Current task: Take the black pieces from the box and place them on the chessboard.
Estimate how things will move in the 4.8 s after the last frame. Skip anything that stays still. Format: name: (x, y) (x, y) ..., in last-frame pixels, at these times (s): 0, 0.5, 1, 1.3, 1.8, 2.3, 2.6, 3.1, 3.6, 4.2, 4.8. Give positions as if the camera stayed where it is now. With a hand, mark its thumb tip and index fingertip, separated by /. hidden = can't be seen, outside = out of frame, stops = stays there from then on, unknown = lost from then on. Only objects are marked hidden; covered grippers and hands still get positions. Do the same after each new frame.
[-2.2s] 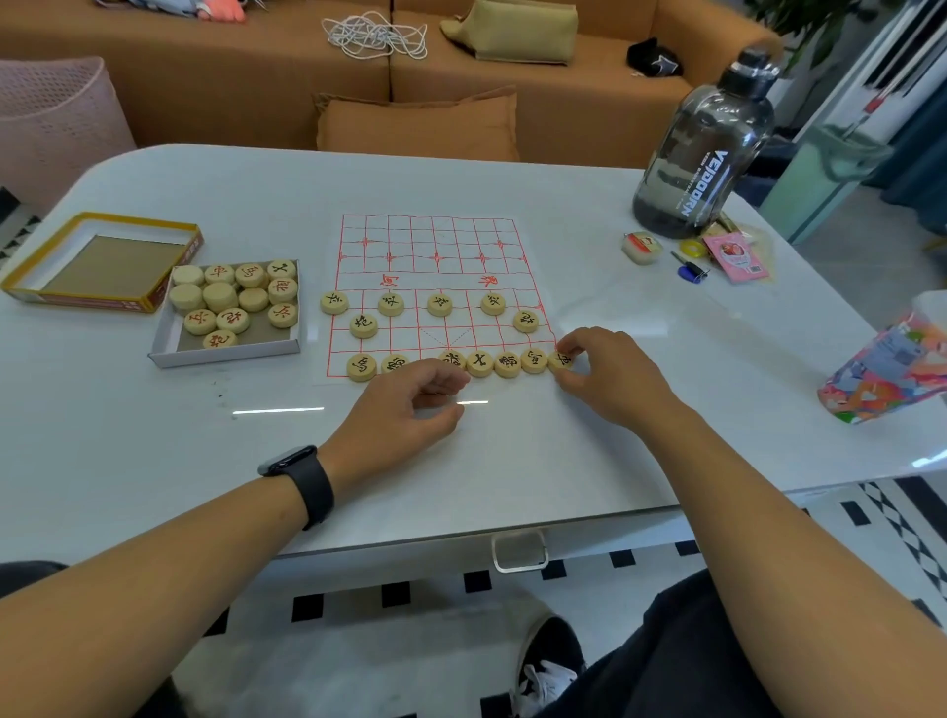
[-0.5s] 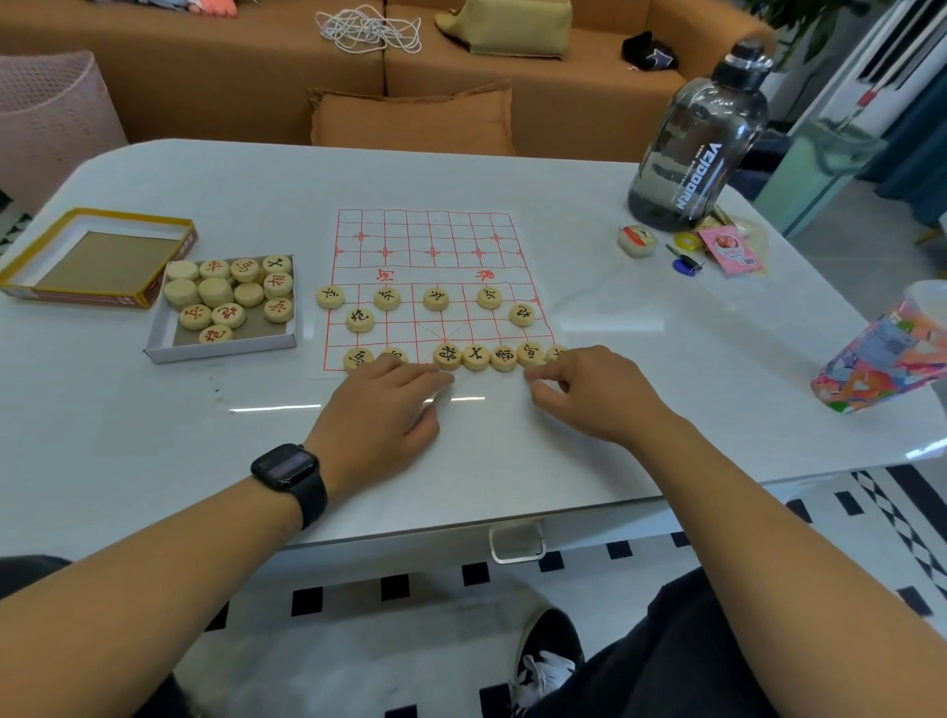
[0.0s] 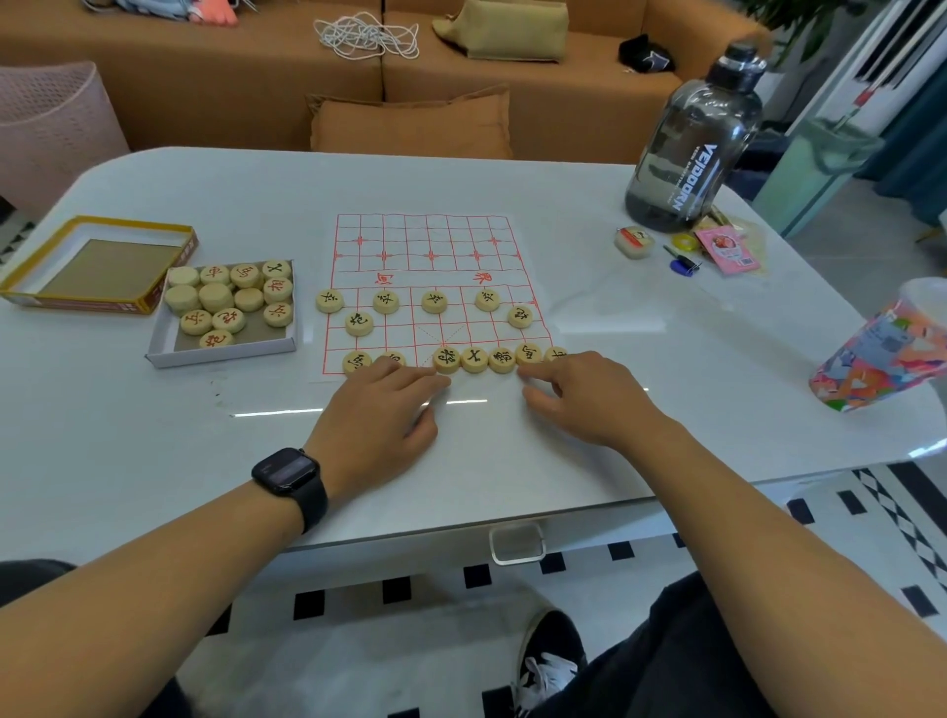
left hand: (426, 411)/(439, 381) (426, 410)/(437, 383) (401, 360)/(388, 378) (265, 331)/(266, 342) (171, 305)/(168, 296) (187, 294)/(184, 287) (204, 305)/(187, 289) (219, 308)/(226, 290) (210, 322)/(218, 271) (200, 319)/(191, 284) (189, 322)/(180, 289)
right hand: (528, 379)/(517, 362) (526, 374)/(518, 367) (442, 338)/(441, 345) (291, 329)/(292, 330) (205, 294)/(203, 271) (209, 301)/(218, 288) (225, 301)/(239, 293) (246, 325)/(260, 323) (247, 311)/(251, 313) (248, 295)/(249, 286) (243, 290)/(245, 282)

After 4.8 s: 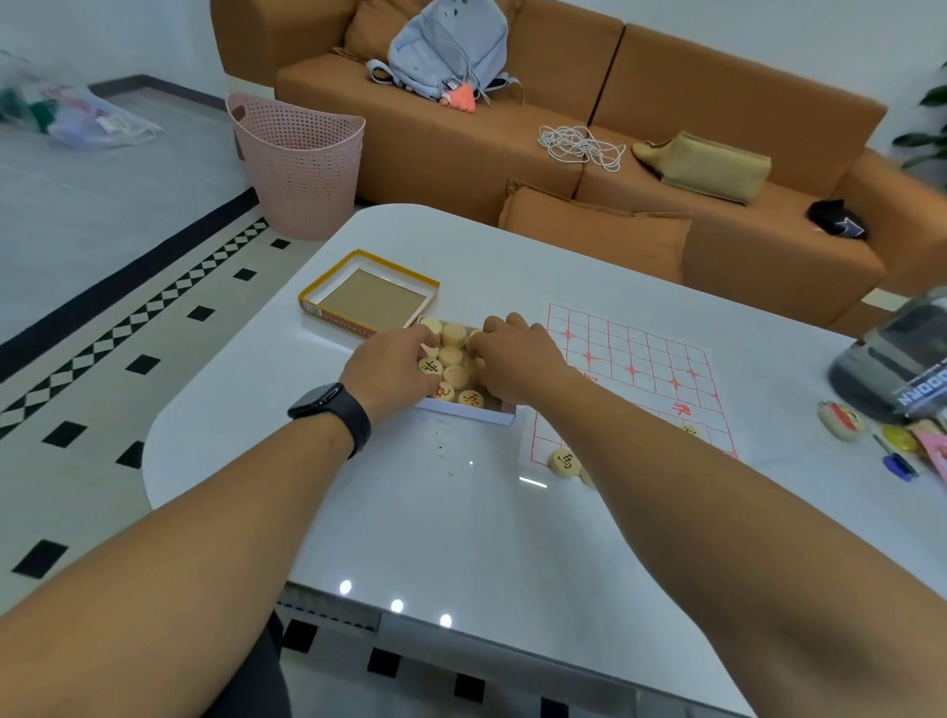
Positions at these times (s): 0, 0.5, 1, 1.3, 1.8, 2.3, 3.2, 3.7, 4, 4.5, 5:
round wooden chess piece, black chariot: (429, 366) (431, 365) (435, 366) (435, 368) (438, 369) (538, 437) (525, 439) (527, 446) stops
round wooden chess piece, black advisor: (504, 343) (504, 343) (504, 343) (500, 340) (517, 332) (647, 440) (622, 470) (635, 474) (627, 477) hidden hidden
left hand: (437, 373)/(436, 342) (438, 373)/(441, 346) (442, 374)/(443, 347) (444, 374)/(444, 344) (452, 374)/(449, 342) (560, 456)/(558, 417) (540, 451)/(551, 416) (549, 460)/(558, 426) (550, 445)/(555, 428) (534, 436)/(544, 429) (438, 370)/(434, 362)
right hand: (480, 357)/(477, 347) (487, 355)/(486, 353) (512, 349)/(516, 327) (496, 341)/(511, 340) (513, 338)/(530, 349) (643, 447)/(649, 431) (621, 478)/(623, 451) (631, 476)/(632, 456) (626, 478)/(625, 456) (615, 468)/(615, 448) (509, 390)/(509, 379)

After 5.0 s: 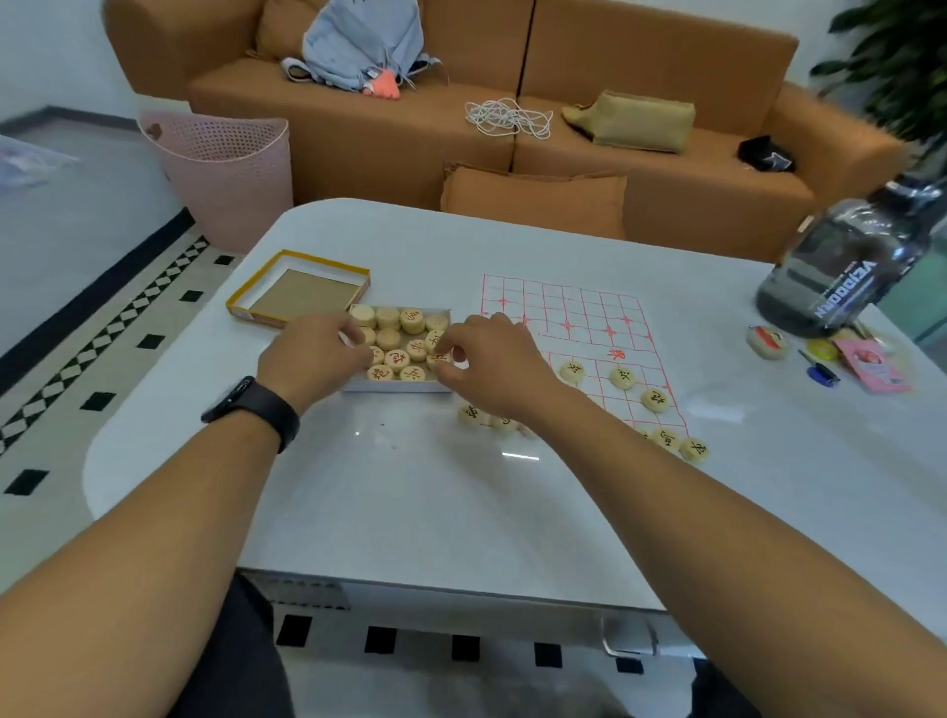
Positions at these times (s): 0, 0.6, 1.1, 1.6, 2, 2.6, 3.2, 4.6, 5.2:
round wooden chess piece, red character: hidden hidden hidden hidden (417, 308) (384, 316) hidden hidden hidden
left hand: (369, 351)/(364, 345) (372, 333)/(350, 331) (371, 336)/(354, 341) (386, 322)/(361, 341) (407, 306)/(424, 317) (361, 307)/(372, 318) (369, 322)/(358, 311) (397, 306)/(403, 317) (366, 327)/(354, 310)
right hand: (434, 358)/(436, 349) (406, 333)/(407, 338) (418, 328)/(416, 340) (432, 332)/(429, 348) (432, 320)/(435, 303) (426, 358)/(440, 345) (433, 361)/(435, 347) (416, 342)/(428, 319) (378, 345)/(389, 333)

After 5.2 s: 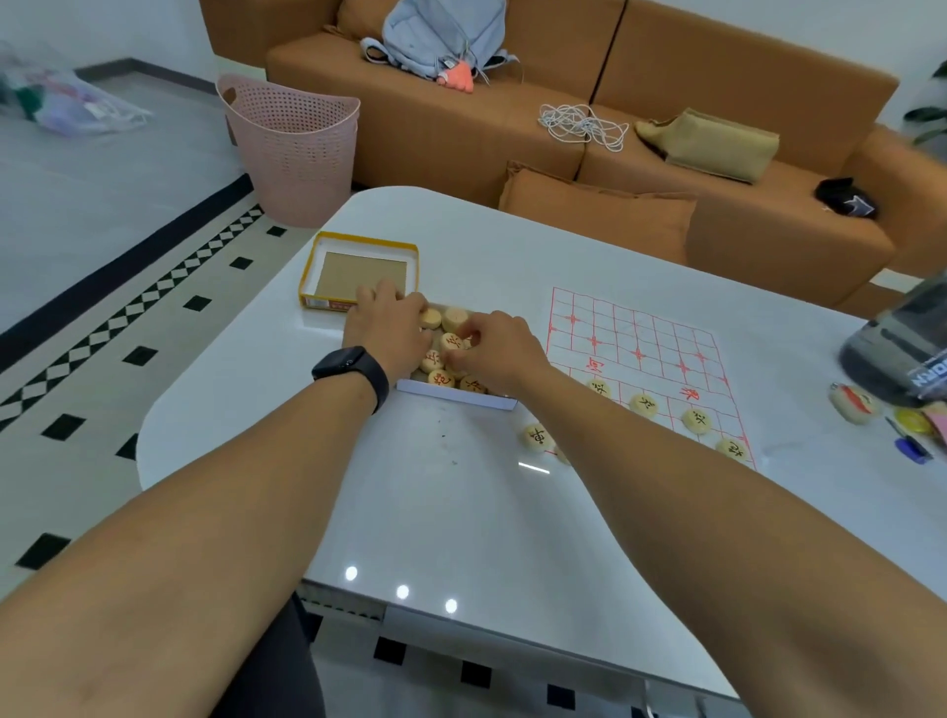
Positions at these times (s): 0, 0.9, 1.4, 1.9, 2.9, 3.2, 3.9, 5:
left hand: (432, 328)/(421, 307) (428, 299)/(414, 326) (447, 325)/(435, 318) (460, 349)/(446, 320) (460, 331)/(442, 319) (453, 343)/(431, 337) (469, 316)/(430, 313) (560, 389)/(556, 378)
right hand: (445, 349)/(455, 337) (480, 341)/(478, 322) (495, 363)/(497, 339) (509, 344)/(513, 357) (486, 350)/(507, 347) (489, 344)/(504, 355) (486, 335)/(503, 336) (574, 428)/(564, 391)

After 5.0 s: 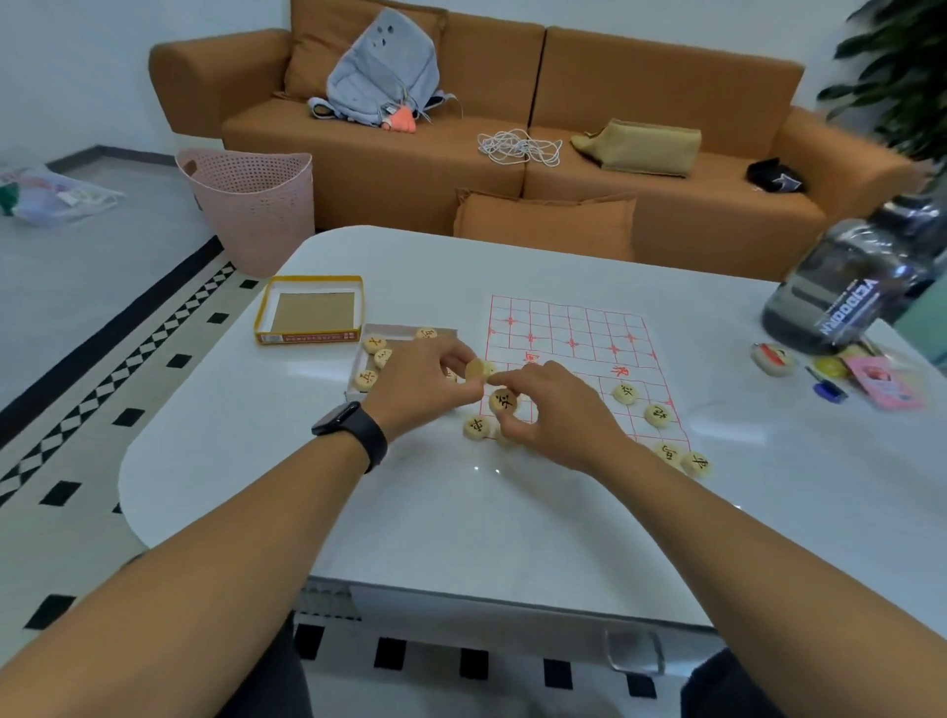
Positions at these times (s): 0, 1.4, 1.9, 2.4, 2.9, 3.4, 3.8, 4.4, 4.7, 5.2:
round wooden chess piece, black soldier: (503, 400) (531, 399) (486, 378) (510, 368) (516, 370) (523, 370) (526, 382) (547, 393) (566, 387) (627, 383)
round wooden chess piece, red character: (476, 370) (509, 390) (401, 363) hidden hidden hidden hidden hidden hidden hidden
round wooden chess piece, red character: hidden hidden hidden hidden (424, 341) (434, 330) (444, 320) (511, 389) (467, 357) (430, 355)
left hand: (480, 378)/(478, 369) (517, 406)/(513, 379) (411, 362)/(402, 355) (427, 335)/(428, 323) (407, 335)/(403, 335) (423, 337)/(432, 336) (455, 320)/(448, 309) (517, 406)/(514, 371) (473, 361)/(467, 353) (436, 341)/(427, 348)
right hand: (499, 409)/(489, 381) (521, 407)/(518, 384) (477, 382)/(477, 360) (498, 376)/(497, 360) (501, 377)/(501, 358) (506, 376)/(506, 357) (515, 388)/(517, 376) (537, 400)/(537, 375) (556, 395)/(557, 369) (619, 387)/(624, 371)

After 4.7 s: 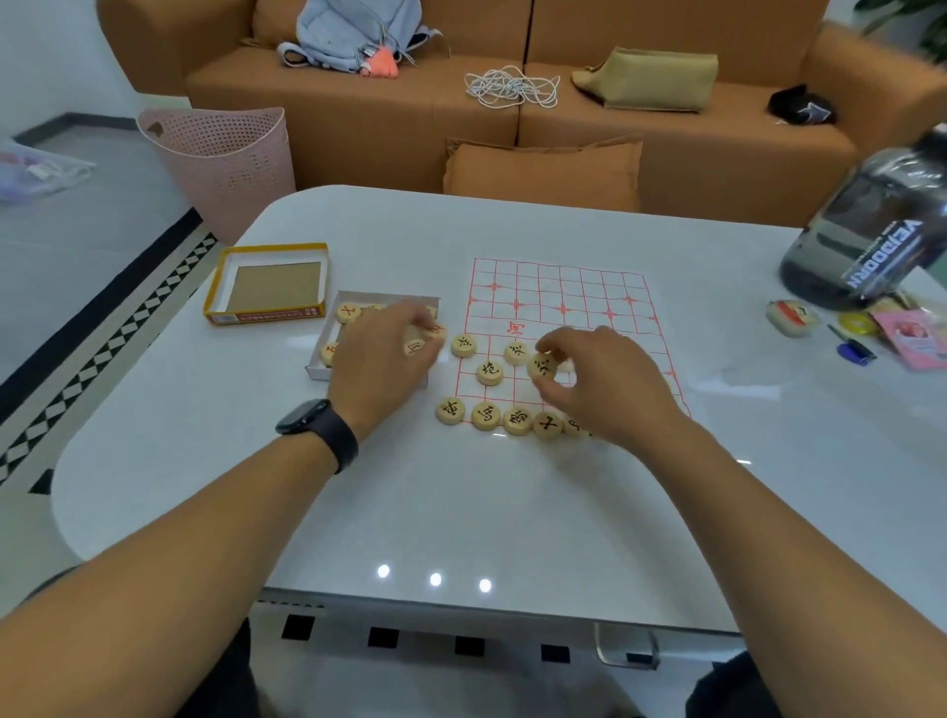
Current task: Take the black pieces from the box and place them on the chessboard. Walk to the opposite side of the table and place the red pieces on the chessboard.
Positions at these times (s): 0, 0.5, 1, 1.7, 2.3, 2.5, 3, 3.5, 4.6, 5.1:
round wooden chess piece, black soldier: (542, 366) (615, 357) (687, 372) (672, 367) hidden hidden hidden outside outside hidden
round wooden chess piece, red character: (434, 333) (397, 331) hidden hidden hidden hidden hidden hidden hidden hidden
left hand: (440, 337)/(433, 328) (402, 315)/(393, 323) (490, 365)/(488, 374) (499, 387)/(498, 396) (509, 385)/(506, 394) (512, 391)/(516, 397) (547, 301)/(547, 310) outside unknown
right hand: (535, 373)/(537, 342) (608, 360)/(615, 341) (677, 373)/(688, 358) (676, 365)/(674, 349) (668, 340)/(673, 327) (650, 327)/(653, 315) (575, 285)/(590, 280) outside unknown

